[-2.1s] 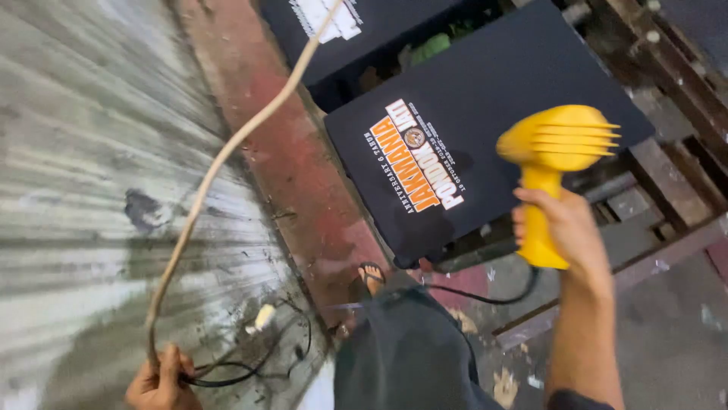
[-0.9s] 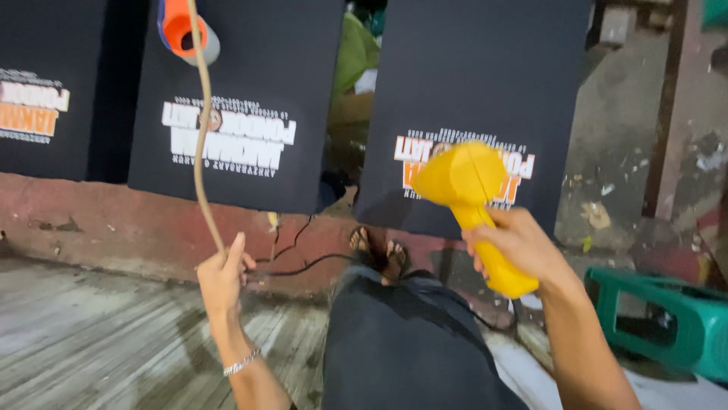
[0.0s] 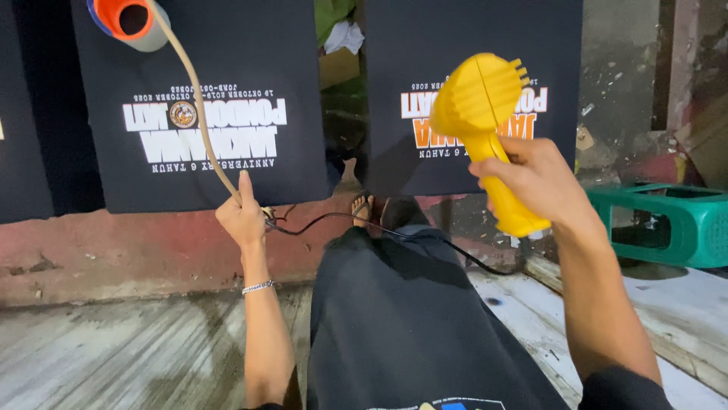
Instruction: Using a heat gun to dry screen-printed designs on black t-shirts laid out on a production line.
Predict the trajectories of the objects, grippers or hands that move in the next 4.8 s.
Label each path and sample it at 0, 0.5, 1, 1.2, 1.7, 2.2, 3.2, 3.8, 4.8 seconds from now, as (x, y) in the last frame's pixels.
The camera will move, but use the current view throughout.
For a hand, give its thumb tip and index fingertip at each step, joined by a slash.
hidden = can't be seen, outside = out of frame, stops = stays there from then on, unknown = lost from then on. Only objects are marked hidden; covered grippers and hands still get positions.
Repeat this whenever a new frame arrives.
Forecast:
yellow heat gun: (482, 125) (469, 127) (466, 118) (483, 117) (473, 134) (469, 152) (484, 137) (494, 131) (510, 127)
beige power cable: (198, 97) (223, 93) (216, 90) (220, 96) (216, 88) (215, 86) (218, 91) (208, 70) (192, 35)
left hand: (244, 175)/(258, 219) (254, 171)/(261, 213) (254, 171)/(261, 210) (255, 170)/(263, 210) (253, 170)/(263, 209) (260, 169)/(259, 209) stops
right hand: (471, 170)/(473, 170) (463, 170)/(464, 170) (456, 158)/(457, 156) (470, 160)/(475, 158) (464, 177)/(464, 173) (461, 191)/(463, 188) (472, 179)/(476, 174) (482, 171)/(482, 166) (495, 166)/(495, 161)

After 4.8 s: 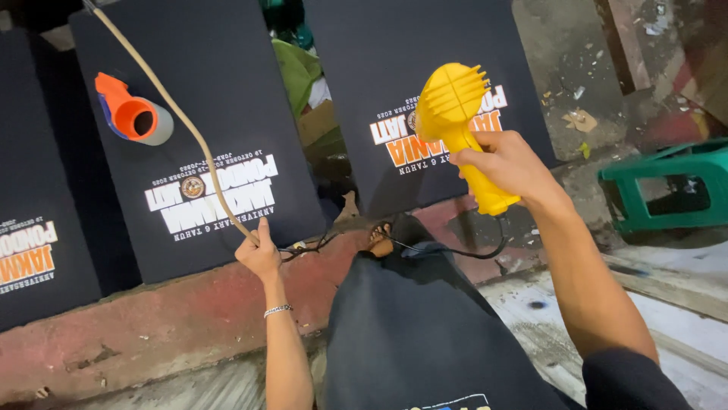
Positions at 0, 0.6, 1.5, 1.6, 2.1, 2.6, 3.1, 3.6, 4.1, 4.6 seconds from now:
yellow heat gun: (455, 125) (465, 135) (495, 137) (486, 139) (486, 113) (493, 124) (509, 120) (518, 123) (520, 110) (533, 142)
right hand: (449, 162)/(455, 159) (464, 169)/(464, 167) (496, 172)/(493, 164) (487, 174)/(484, 166) (482, 150)/(483, 141) (494, 157)/(491, 149) (505, 154)/(505, 142) (518, 157)/(514, 142) (511, 144)/(510, 129) (534, 171)/(531, 158)

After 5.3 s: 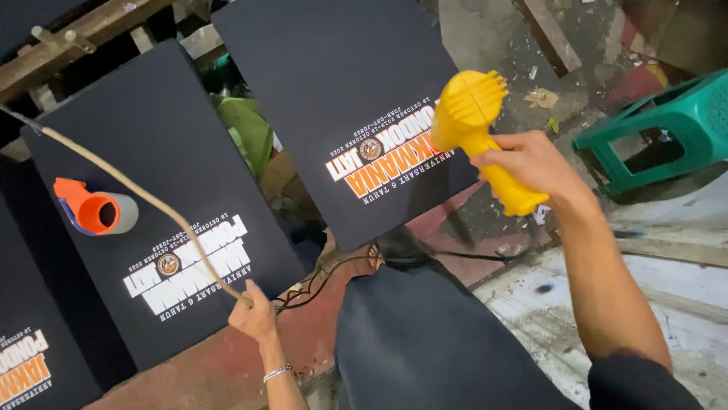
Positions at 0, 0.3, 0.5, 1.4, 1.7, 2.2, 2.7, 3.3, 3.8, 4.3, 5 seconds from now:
yellow heat gun: (472, 130) (473, 129) (467, 113) (483, 108) (492, 93) (482, 70) (474, 89) (470, 91) (448, 93) (453, 99) (442, 112)
beige power cable: (157, 203) (184, 185) (184, 183) (175, 196) (167, 209) (170, 201) (168, 206) (165, 204) (168, 200) stops
left hand: (247, 283)/(262, 311) (262, 275)/(274, 305) (270, 273)/(278, 307) (269, 267)/(282, 297) (266, 271)/(286, 298) (268, 269)/(285, 296) (266, 268)/(284, 296) (267, 267)/(285, 295) (261, 260)/(288, 283) stops
right hand: (476, 160)/(472, 160) (473, 160)/(476, 144) (468, 146)/(472, 133) (491, 136)/(483, 130) (499, 122)/(493, 117) (483, 99)/(480, 97) (481, 119)/(478, 116) (479, 121)/(477, 119) (458, 125)/(455, 122) (470, 128)/(468, 132) (460, 137)/(457, 131)

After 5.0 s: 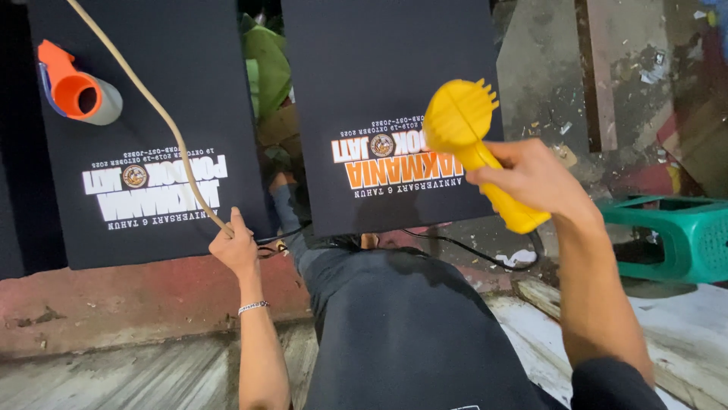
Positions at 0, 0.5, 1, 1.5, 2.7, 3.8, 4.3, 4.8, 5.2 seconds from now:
yellow heat gun: (469, 142) (472, 146) (444, 130) (448, 136) (404, 144) (388, 150) (367, 133) (369, 149) (361, 153)
beige power cable: (162, 112) (163, 113) (167, 118) (170, 118) (189, 146) (195, 161) (193, 171) (198, 179) (201, 183)
right hand: (476, 175)/(475, 166) (470, 185)/(470, 178) (442, 164)/(446, 165) (450, 170)/(454, 168) (411, 181)/(413, 173) (395, 183)/(399, 182) (373, 167)/(381, 162) (376, 181)/(383, 169) (368, 186)/(377, 172)

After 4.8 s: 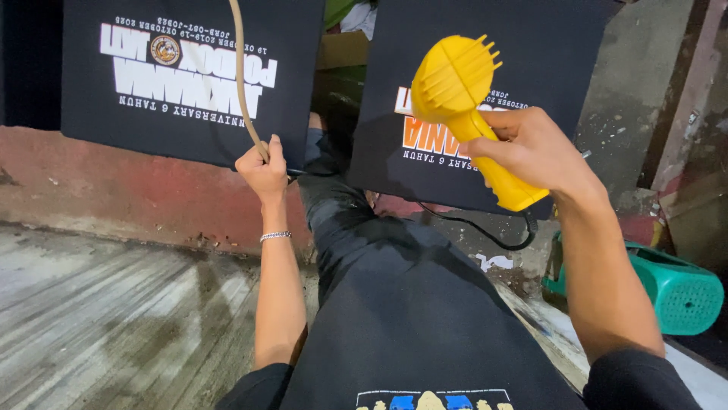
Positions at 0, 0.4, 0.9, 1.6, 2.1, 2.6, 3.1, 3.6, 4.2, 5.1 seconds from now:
yellow heat gun: (463, 108) (455, 109) (448, 86) (457, 90) (540, 123) (84, 74) (248, 130) (183, 96) outside outside
beige power cable: (240, 77) (242, 84) (243, 85) (240, 79) (100, 104) outside outside outside outside outside
left hand: (272, 136)/(277, 171) (272, 136)/(276, 171) (273, 138)/(269, 171) (268, 132)/(283, 169) (135, 203)/(148, 234) outside outside outside outside outside
right hand: (463, 146)/(465, 135) (454, 149)/(457, 136) (449, 127)/(460, 134) (452, 133)/(455, 136) (540, 175)/(526, 169) (80, 127)/(95, 124) (219, 162)/(261, 156) (161, 148)/(202, 132) outside outside

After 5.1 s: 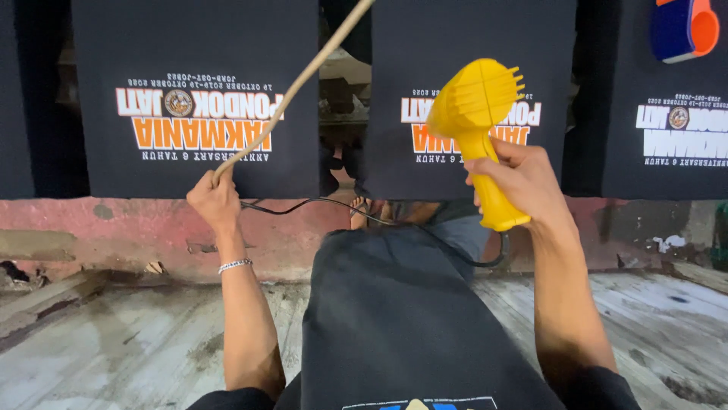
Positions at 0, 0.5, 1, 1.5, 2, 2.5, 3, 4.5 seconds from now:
yellow heat gun: (475, 128) (457, 126) (457, 134) (460, 151) (458, 161) (469, 167) (509, 166) (486, 147)
beige power cable: (293, 88) (271, 79) (263, 83) (263, 89) (259, 93) (264, 85) (273, 59) (305, 2)
left hand: (226, 165)/(223, 196) (218, 157)/(226, 190) (222, 158)/(225, 192) (216, 157)/(227, 189) (218, 157)/(225, 189) (220, 158)/(223, 191) (212, 156)/(225, 188) (213, 159)/(229, 195)
right hand: (467, 165)/(466, 154) (447, 161)/(447, 154) (448, 168)/(449, 160) (452, 183)/(451, 175) (452, 191)/(451, 185) (459, 197)/(459, 189) (497, 199)/(497, 189) (477, 177)/(478, 163)

